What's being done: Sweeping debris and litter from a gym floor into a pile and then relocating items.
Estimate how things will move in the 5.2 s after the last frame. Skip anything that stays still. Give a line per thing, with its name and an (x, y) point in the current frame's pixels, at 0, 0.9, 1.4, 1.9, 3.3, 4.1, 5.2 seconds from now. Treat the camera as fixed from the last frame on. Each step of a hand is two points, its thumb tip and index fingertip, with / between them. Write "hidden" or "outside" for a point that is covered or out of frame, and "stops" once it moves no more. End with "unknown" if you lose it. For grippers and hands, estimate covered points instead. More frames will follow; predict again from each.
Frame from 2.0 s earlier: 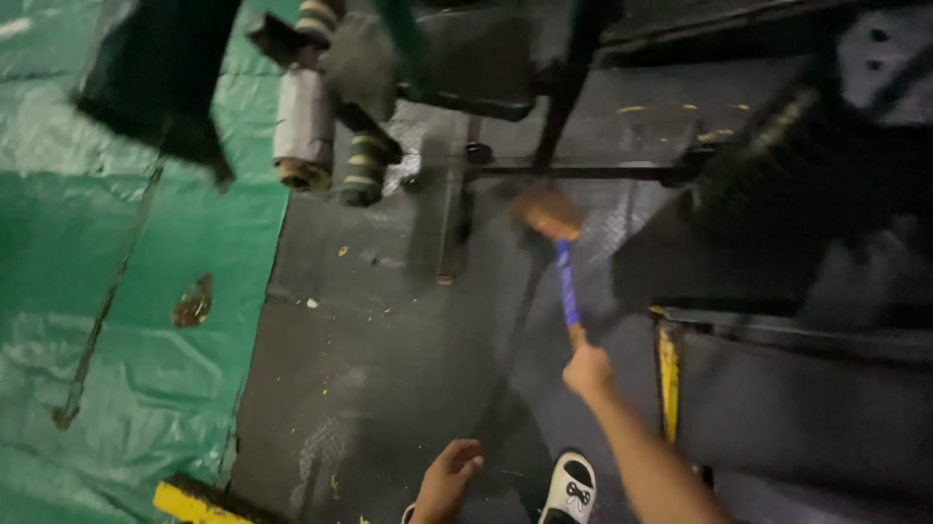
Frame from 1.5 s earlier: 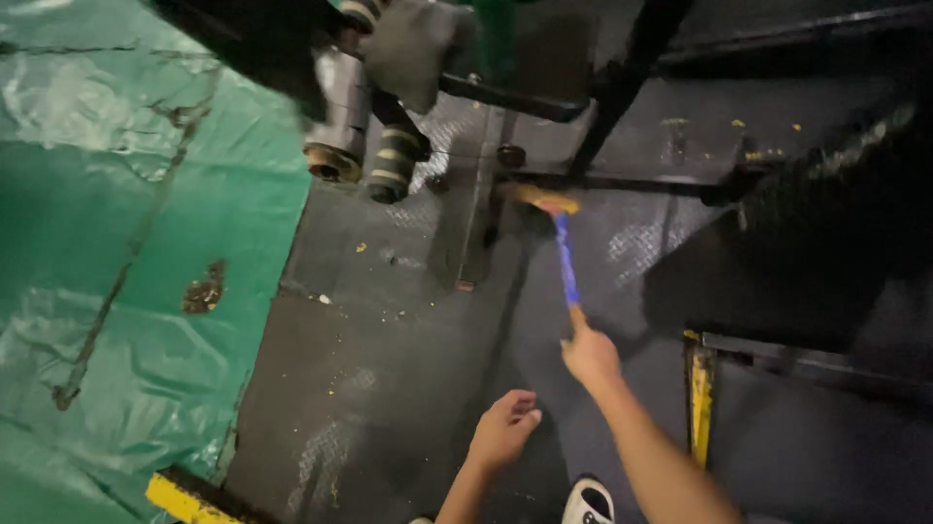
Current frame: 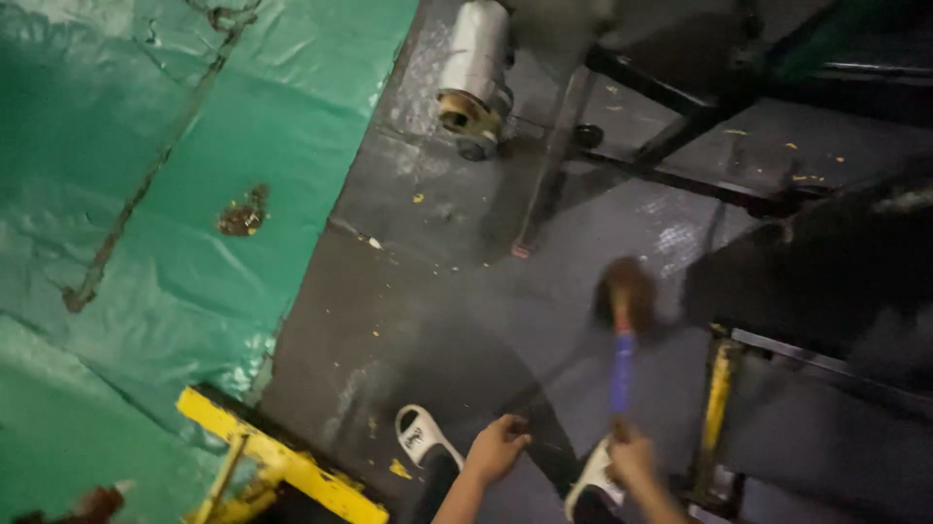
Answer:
straw broom with blue handle: (624, 349) (509, 180) (559, 175) (539, 249) (328, 272) (367, 212) (345, 254)
left hand: (530, 434)/(524, 419) (447, 345)/(449, 336) (514, 318)/(512, 312) (502, 341)/(500, 331) (339, 335)/(335, 329) (390, 292)/(383, 290) (424, 416)/(415, 415)
right hand: (612, 435)/(615, 428) (538, 269)/(548, 243) (570, 244)/(581, 225) (586, 351)/(592, 332) (367, 307)/(374, 307) (418, 206)/(414, 204) (401, 295)/(396, 280)

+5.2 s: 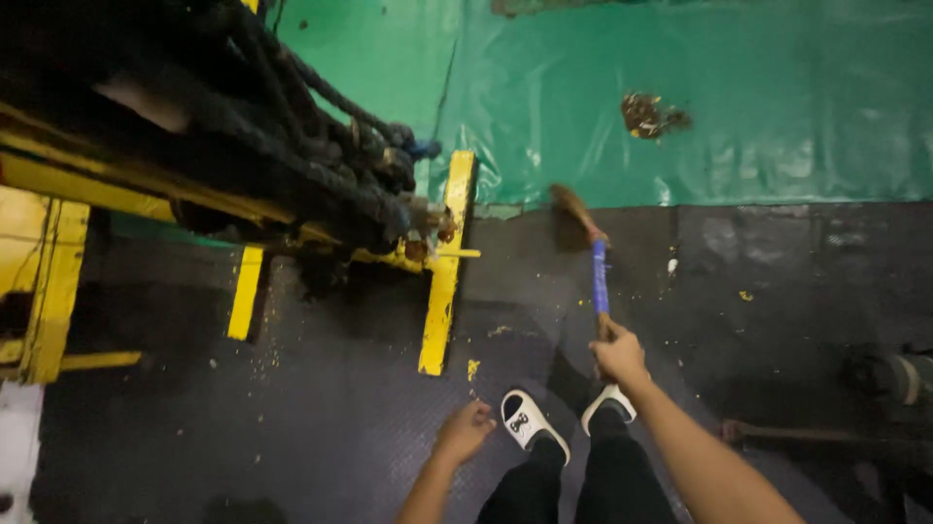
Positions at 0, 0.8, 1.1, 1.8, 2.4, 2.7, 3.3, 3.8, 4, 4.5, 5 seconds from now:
straw broom with blue handle: (599, 265) (620, 205) (651, 112) (644, 161) (504, 108) (535, 98) (487, 60) (569, 25) (555, 13) outside (634, 45)
left hand: (492, 421)/(485, 408) (565, 273)/(556, 264) (608, 215)/(600, 209) (588, 177)/(582, 172) (520, 128)/(518, 127) (511, 106)/(512, 105) (513, 92)/(511, 90) (527, 80)/(528, 79) (527, 55)/(526, 57) outside outside/(547, 1)
right hand: (593, 342)/(600, 325) (673, 244)/(668, 236) (706, 169)/(703, 155) (679, 207)/(671, 199) (544, 168)/(545, 165) (551, 139)/(554, 143) (512, 92)/(509, 97) (611, 78)/(609, 86) (570, 67)/(577, 75) (533, 25)/(535, 28) (566, 92)/(576, 113)

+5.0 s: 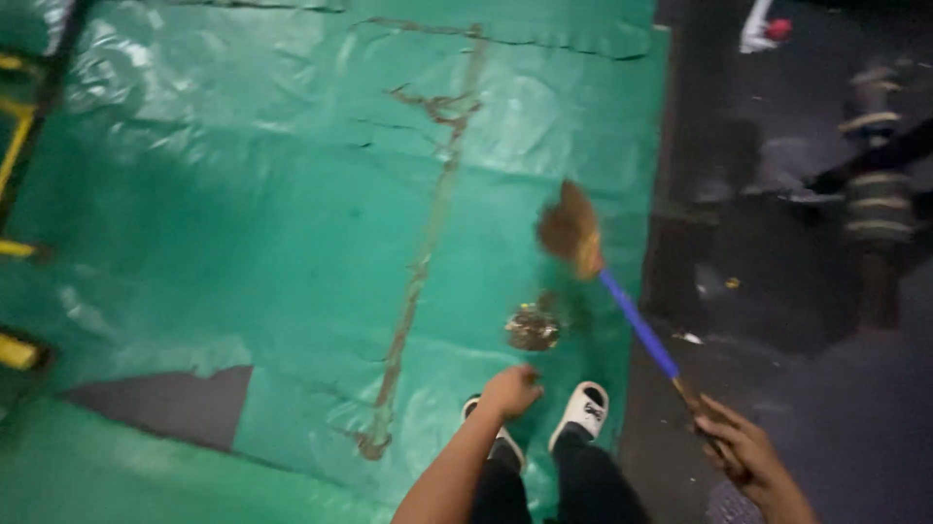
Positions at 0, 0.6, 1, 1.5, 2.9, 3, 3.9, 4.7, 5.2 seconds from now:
straw broom with blue handle: (621, 300) (620, 332) (674, 316) (588, 343) (585, 216) (562, 227) (620, 200) outside outside
left hand: (540, 395)/(533, 378) (568, 424)/(562, 409) (592, 388)/(588, 373) (519, 329)/(522, 317) (464, 343)/(466, 331) (452, 340)/(452, 331) (554, 250)/(556, 239) (668, 13)/(661, 16) outside
right hand: (701, 421)/(701, 403) (638, 444)/(641, 409) (670, 442)/(692, 420) (557, 438)/(575, 431) (571, 294)/(587, 280) (564, 312)/(575, 289) (632, 307)/(636, 306) (783, 28)/(772, 35) outside

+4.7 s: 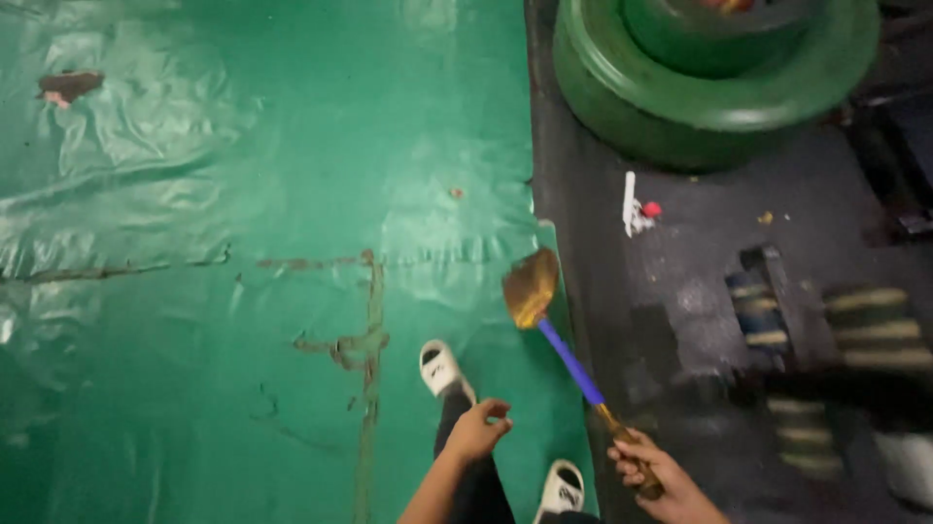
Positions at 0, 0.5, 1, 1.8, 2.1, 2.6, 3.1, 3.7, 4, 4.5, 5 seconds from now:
straw broom with blue handle: (558, 346) (508, 177) (475, 52) (383, 45) (458, 26) outside outside outside outside outside outside
left hand: (509, 421)/(505, 406) (454, 218)/(451, 212) (429, 131)/(429, 130) (342, 29)/(344, 31) (352, 17)/(356, 21) outside outside outside outside outside outside
right hand: (620, 442)/(613, 429) (557, 234)/(555, 237) (512, 97)/(506, 100) (402, 61)/(405, 65) (449, 47)/(453, 48) outside outside outside outside outside (429, 4)/(436, 10)

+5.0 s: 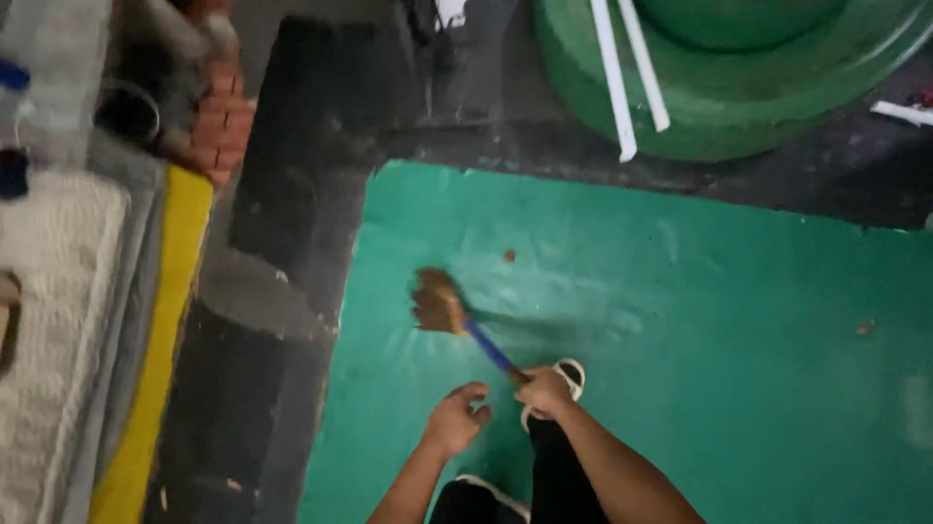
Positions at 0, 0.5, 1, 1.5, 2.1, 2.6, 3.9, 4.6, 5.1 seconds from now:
straw broom with blue handle: (478, 336) (719, 323) (563, 318) (699, 379) (784, 414) outside outside outside outside
left hand: (490, 408)/(486, 386) (546, 372)/(544, 352) (558, 322)/(561, 308) (570, 326)/(575, 316) (783, 422)/(785, 411) (854, 404)/(848, 391) outside outside outside
right hand: (518, 395)/(517, 381) (680, 387)/(692, 383) (553, 390)/(558, 383) (605, 427)/(626, 429) (757, 469)/(752, 465) (886, 485)/(883, 481) outside outside outside

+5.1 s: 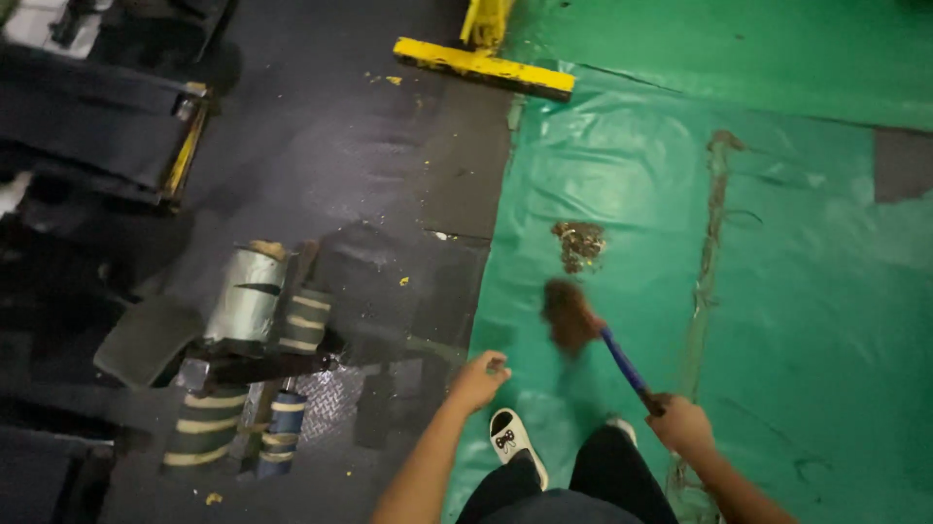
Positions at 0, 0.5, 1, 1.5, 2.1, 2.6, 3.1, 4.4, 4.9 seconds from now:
straw broom with blue handle: (609, 344) (472, 297) (411, 397) outside outside outside outside (64, 414) (7, 396)
left hand: (509, 372)/(502, 359) (500, 353)/(487, 344) (474, 398)/(453, 395) (315, 491)/(300, 505) (117, 479)/(85, 509) (30, 419)/outside outside (33, 434)/(59, 434) (30, 410)/(19, 407)
right hand: (652, 422)/(651, 405) (584, 313)/(576, 308) (489, 350)/(467, 349) (362, 440)/(325, 436) (255, 380)/(244, 373) (155, 361)/(131, 367) (159, 366)/(160, 352) (132, 281)/(120, 285) (32, 368)/outside

